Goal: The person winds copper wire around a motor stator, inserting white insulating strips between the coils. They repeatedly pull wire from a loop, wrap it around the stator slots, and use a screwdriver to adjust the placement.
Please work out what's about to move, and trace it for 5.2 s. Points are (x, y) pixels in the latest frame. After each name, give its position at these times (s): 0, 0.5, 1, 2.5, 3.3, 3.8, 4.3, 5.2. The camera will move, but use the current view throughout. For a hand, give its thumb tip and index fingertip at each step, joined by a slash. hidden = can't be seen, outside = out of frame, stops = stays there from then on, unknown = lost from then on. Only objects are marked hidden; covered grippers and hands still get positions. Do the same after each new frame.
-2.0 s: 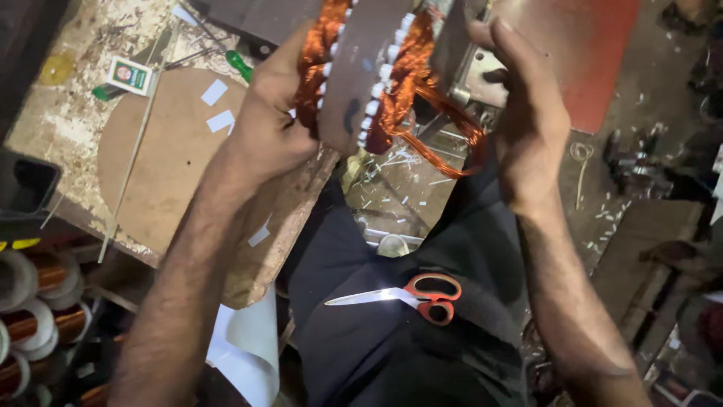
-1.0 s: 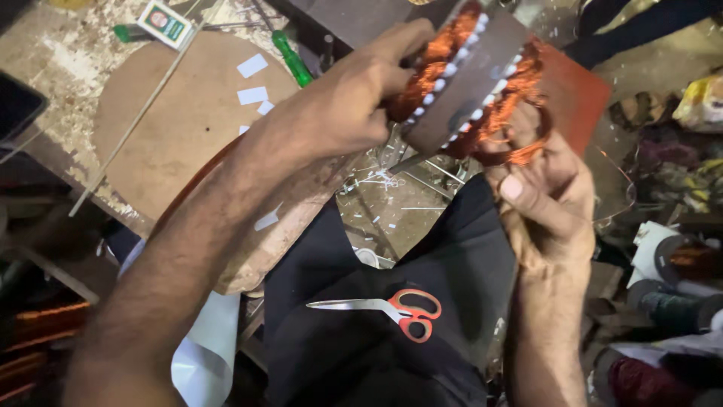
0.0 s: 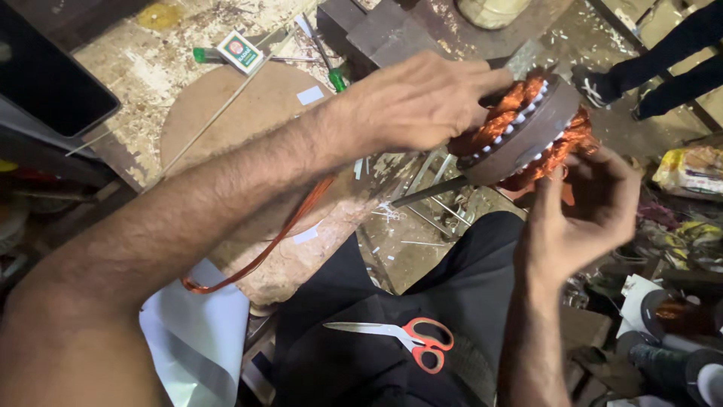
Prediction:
motor stator with copper windings: (523, 133) (525, 131) (521, 144) (505, 139) (497, 131) (487, 137) stops
left hand: (480, 113)/(489, 88) (469, 117)/(478, 99) (463, 138)/(472, 113) (431, 123)/(452, 118) (423, 148)/(453, 140) (422, 130)/(432, 134) (292, 159)/(307, 139) (355, 272)/(338, 241)
right hand: (540, 154)/(575, 148) (522, 167)/(550, 149) (499, 199)/(514, 182) (506, 200)/(523, 184) (502, 194)/(517, 183) (487, 200)/(503, 194) (422, 219)/(423, 207) (375, 249)/(374, 234)

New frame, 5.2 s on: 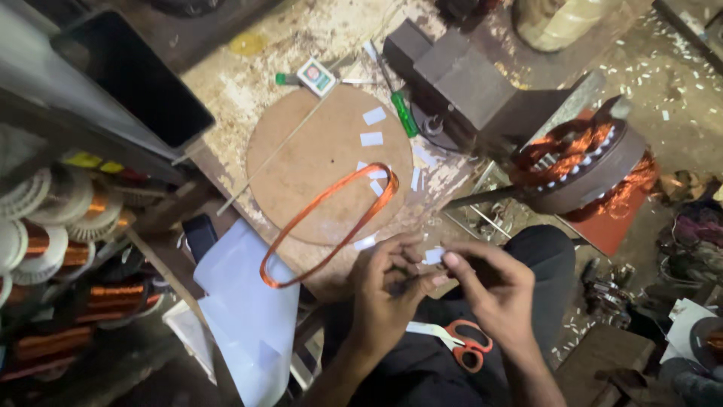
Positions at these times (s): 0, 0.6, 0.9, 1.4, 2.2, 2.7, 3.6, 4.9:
motor stator with copper windings: (584, 167) (584, 167) (584, 167) (584, 167) (565, 178) (587, 176) (610, 193) (597, 186)
white insulating strip: (434, 256) (467, 295) (479, 294) (588, 260) hidden hidden hidden hidden
left hand: (439, 277)/(425, 248) (452, 283)/(467, 278) (456, 289)/(475, 282) (487, 177)/(489, 166) (544, 170)/(540, 162) (556, 163)/(566, 137) (595, 197)/(629, 184) (595, 187)/(631, 171)
right hand: (452, 258)/(453, 245) (477, 298)/(479, 283) (493, 305)/(493, 287) (592, 273)/(610, 256) (585, 236)/(605, 219) (623, 247)/(655, 218) (644, 245)/(670, 223) (612, 214)/(635, 205)

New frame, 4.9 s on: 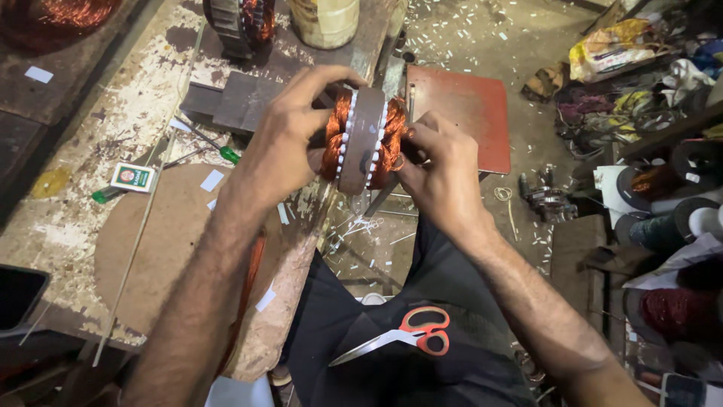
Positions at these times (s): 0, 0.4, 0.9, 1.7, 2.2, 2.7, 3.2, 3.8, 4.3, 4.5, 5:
motor stator with copper windings: (363, 140) (362, 135) (344, 134) (337, 136) (332, 143) (348, 123) stops
loop of copper wire: (246, 294) (246, 294) (246, 294) (246, 294) (246, 294) (246, 294) (169, 296) (162, 275) stops
white insulating strip: hidden hidden hidden hidden hidden hidden hidden (252, 249) (295, 253) (314, 248) (418, 152)
left hand: (351, 145)/(358, 119) (328, 124)/(347, 106) (352, 137)/(344, 107) (345, 127)/(338, 106) (340, 112)/(332, 95) unknown
right hand: (392, 151)/(398, 135) (400, 132)/(400, 120) (399, 145)/(399, 124) (389, 130)/(390, 125) (387, 154)/(386, 144) (383, 213)/(381, 204) (238, 244)/(211, 234) (270, 244)/(267, 226) (309, 258)/(303, 242) (331, 255)/(324, 236) (424, 167)/(427, 153)

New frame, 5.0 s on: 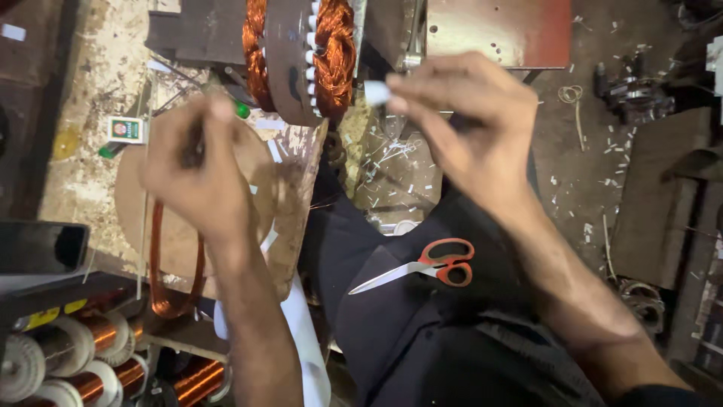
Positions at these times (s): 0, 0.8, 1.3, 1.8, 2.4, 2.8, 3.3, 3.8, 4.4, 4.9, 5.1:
motor stator with copper windings: (297, 57) (291, 63) (292, 55) (273, 76) (276, 64) (298, 61) (298, 38) (278, 90) (280, 75) (267, 119) (320, 83)
metal vise handle: (416, 28) (416, 28) (416, 28) (416, 28) (416, 28) (416, 28) (424, 16) (402, 12) (394, 43) (409, 20) (409, 20)
left hand: (235, 116)/(232, 106) (268, 58)/(257, 26) (270, 59)/(255, 37) (253, 76)/(240, 54) (280, 122)/(178, 97) (294, 125)/(205, 96) (265, 65)/(245, 22) (188, 25)/outside outside outside outside
right hand: (389, 109)/(387, 91) (355, 55)/(350, 28) (349, 51)/(353, 26) (361, 88)/(364, 61) (400, 146)/(386, 129) (466, 31)/(433, 48) outside (368, 78)/(384, 14) outside unknown

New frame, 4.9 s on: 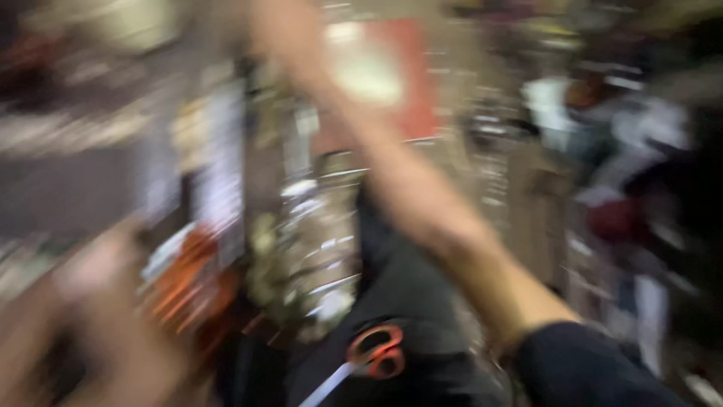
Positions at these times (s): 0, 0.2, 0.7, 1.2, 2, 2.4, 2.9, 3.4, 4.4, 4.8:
motor stator with copper windings: (181, 288) (245, 245) (238, 195) (238, 195) (242, 219) (213, 229) (202, 198) (200, 194) (214, 190) (163, 248)
left hand: (229, 174)/(208, 151) (305, 175)/(267, 140) (247, 231)/(181, 170) (186, 259)/(119, 193) (186, 262)/(122, 247) (210, 284)/(102, 258) (232, 288)/(36, 293) (208, 265)/(109, 324) (188, 261)/(87, 227) (133, 287)/(102, 243)

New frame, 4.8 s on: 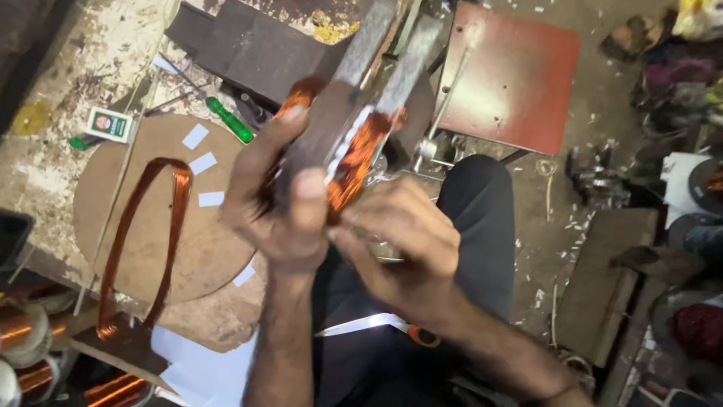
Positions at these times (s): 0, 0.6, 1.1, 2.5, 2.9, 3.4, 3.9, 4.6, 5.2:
motor stator with copper windings: (328, 153) (339, 192) (289, 120) (310, 125) (310, 125) (310, 125) (317, 142) (308, 148) (316, 156)
green-handled screwdriver: (217, 109) (217, 109) (217, 109) (168, 109) (285, 172) (495, 197) (448, 165) (443, 186) (430, 218)
left hand: (315, 171)/(295, 128) (282, 226)/(260, 168) (284, 157)/(233, 103) (342, 352)/(343, 322) (355, 353)/(359, 334) (284, 258)/(191, 188) (341, 230)/(235, 114) (337, 239)/(251, 162) (332, 248)/(246, 174)
right hand: (341, 225)/(352, 213) (392, 28)/(392, 8) (272, 174)/(261, 156) (152, 131)/(142, 103) (281, 200)/(278, 176) (483, 199)/(483, 178) (460, 180)/(435, 155) (463, 206)/(441, 185) (442, 237)/(417, 205)

